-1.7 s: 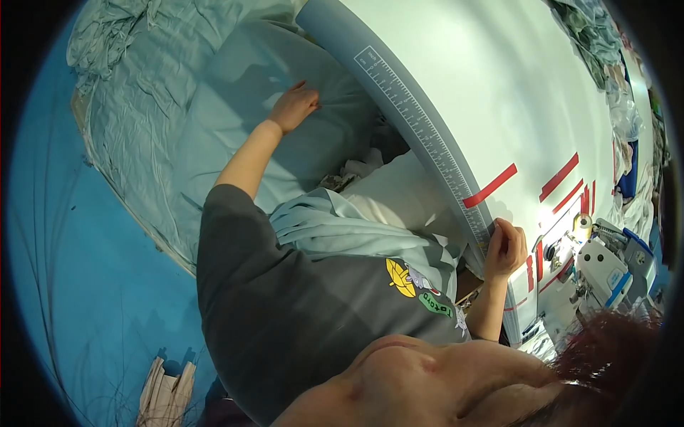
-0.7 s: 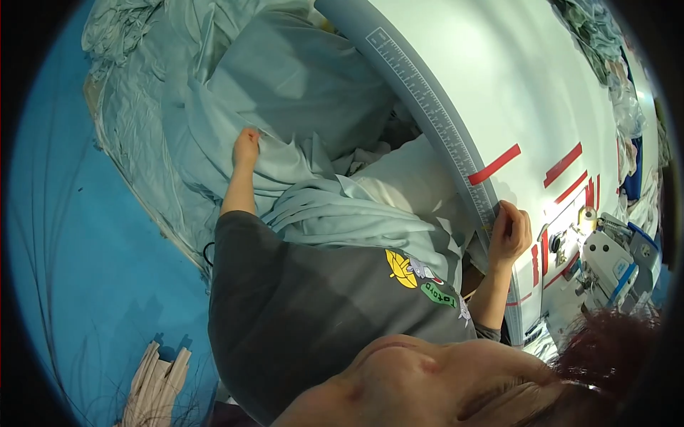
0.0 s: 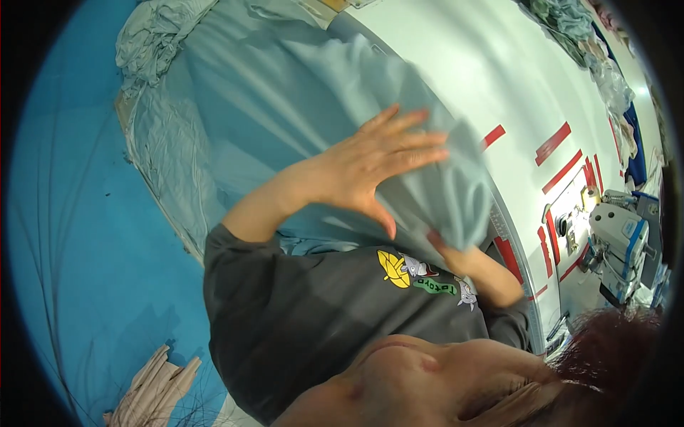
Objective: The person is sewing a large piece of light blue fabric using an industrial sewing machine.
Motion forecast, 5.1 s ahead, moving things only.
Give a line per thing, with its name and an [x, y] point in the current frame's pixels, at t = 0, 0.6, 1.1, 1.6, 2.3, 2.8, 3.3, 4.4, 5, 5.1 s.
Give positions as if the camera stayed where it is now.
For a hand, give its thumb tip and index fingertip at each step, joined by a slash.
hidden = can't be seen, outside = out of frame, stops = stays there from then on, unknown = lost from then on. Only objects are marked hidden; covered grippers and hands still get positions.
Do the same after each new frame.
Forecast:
large light blue fabric sheet: [315, 112] [517, 241] [502, 192] [512, 179] [530, 146] [493, 187] [496, 208] [516, 206] [506, 126] [492, 116]
left hand: [386, 206]/[410, 163] [632, 115]/[644, 110] [500, 113]/[524, 94] [518, 11]/outside [497, 208]/[538, 204] [516, 210]/[552, 193] [516, 223]/[553, 203] [547, 214]/[559, 220] [547, 227]/[552, 227] [551, 227]/[556, 227]
right hand: [426, 241]/[421, 212] [541, 320]/[556, 309] [517, 270]/[520, 247] [525, 255]/[534, 244] [527, 223]/[543, 213] [458, 247]/[467, 234] [488, 284]/[484, 277] [506, 259]/[515, 255] [509, 269]/[516, 259] [513, 266]/[519, 258]

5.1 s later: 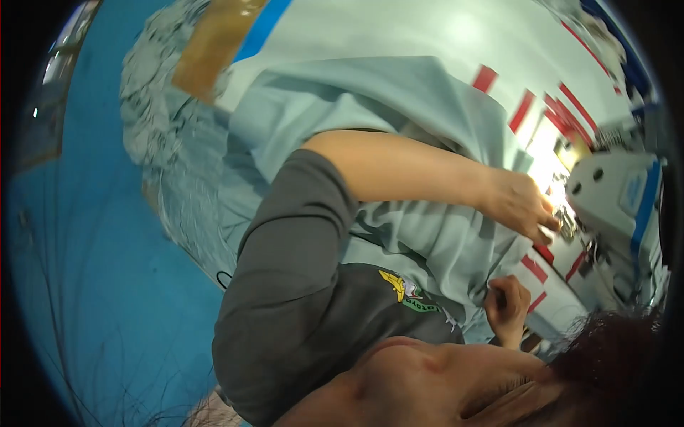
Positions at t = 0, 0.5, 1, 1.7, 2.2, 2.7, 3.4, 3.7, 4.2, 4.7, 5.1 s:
large light blue fabric sheet: [395, 117] [446, 216] [464, 226] [465, 229] [449, 219] [424, 236] [432, 200] [434, 213] [450, 227] [467, 197] [467, 164]
left hand: [532, 230]/[540, 228] [516, 219]/[527, 223] [521, 220]/[520, 220] [520, 216]/[519, 216] [505, 197]/[511, 196] [477, 230]/[468, 224] [454, 275]/[458, 261] [432, 302]/[427, 296] [459, 175]/[484, 128] [501, 93]/[514, 53] [517, 38]/[530, 16]
right hand: [491, 293]/[493, 283] [554, 241]/[559, 230] [552, 196]/[559, 182] [551, 216]/[564, 199] [434, 329]/[444, 304] [412, 329]/[413, 331] [399, 293]/[411, 286] [438, 316]/[452, 313] [450, 300]/[451, 298] [474, 279]/[475, 279] [501, 245]/[500, 247]

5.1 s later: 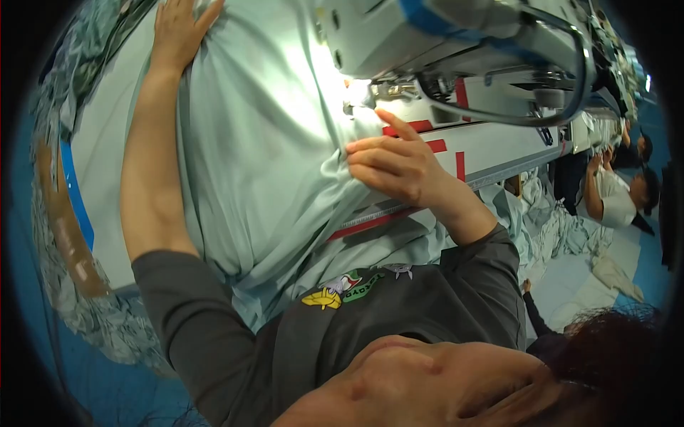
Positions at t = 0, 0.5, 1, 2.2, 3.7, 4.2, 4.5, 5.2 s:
large light blue fabric sheet: [262, 149] [238, 241] [204, 352] [290, 186] [304, 214] [290, 170] [274, 166] [299, 212]
left hand: [215, 5]/outside [259, 305]/[213, 296] [174, 365]/[162, 354] [161, 191]/[150, 168] [243, 154]/[185, 121] [199, 70]/[159, 52] unknown
right hand: [366, 168]/[363, 172] [286, 300]/[263, 272] [180, 304]/[144, 267] [451, 246]/[464, 211] [395, 270]/[391, 270] [388, 271]/[387, 269] [382, 262]/[381, 261] [418, 323]/[411, 305]

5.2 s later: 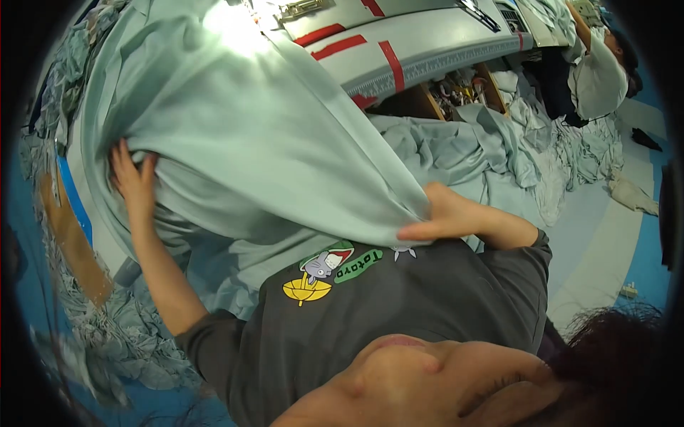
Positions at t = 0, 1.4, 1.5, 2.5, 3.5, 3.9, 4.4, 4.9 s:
large light blue fabric sheet: [246, 139] [239, 142] [235, 143] [238, 132] [216, 137] [209, 140] [226, 129] [225, 134]
left hand: [151, 154]/[123, 140] [190, 142]/[171, 108] [182, 148]/[161, 114] [185, 117]/[139, 109] [349, 188]/[329, 172] [373, 219]/[361, 223] [133, 126]/[102, 129] [142, 156]/[108, 145]
right hand: [404, 234]/[393, 218] [381, 236]/[394, 226] [378, 238]/[393, 228] [382, 203]/[387, 199] [362, 232]/[374, 220] [351, 173]/[343, 168] [365, 199]/[373, 200] [367, 211]/[359, 207]

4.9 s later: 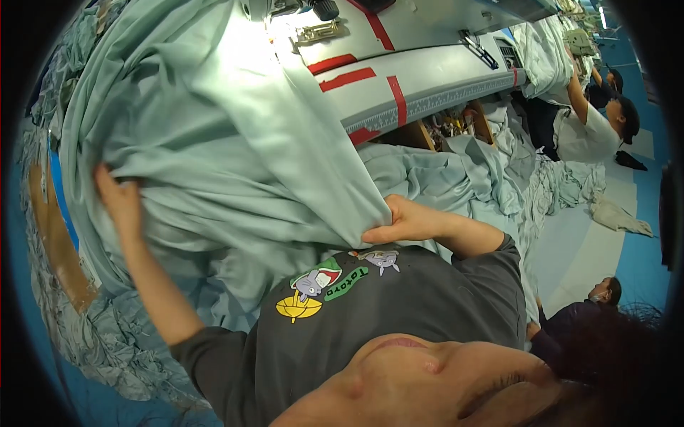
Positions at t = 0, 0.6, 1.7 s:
large light blue fabric sheet: [230, 155] [231, 158] [216, 136]
left hand: [139, 165]/[104, 148] [160, 143]/[126, 122] [140, 75]/[110, 68]
right hand: [365, 241]/[357, 236] [370, 251]/[369, 246] [358, 226]/[361, 227]

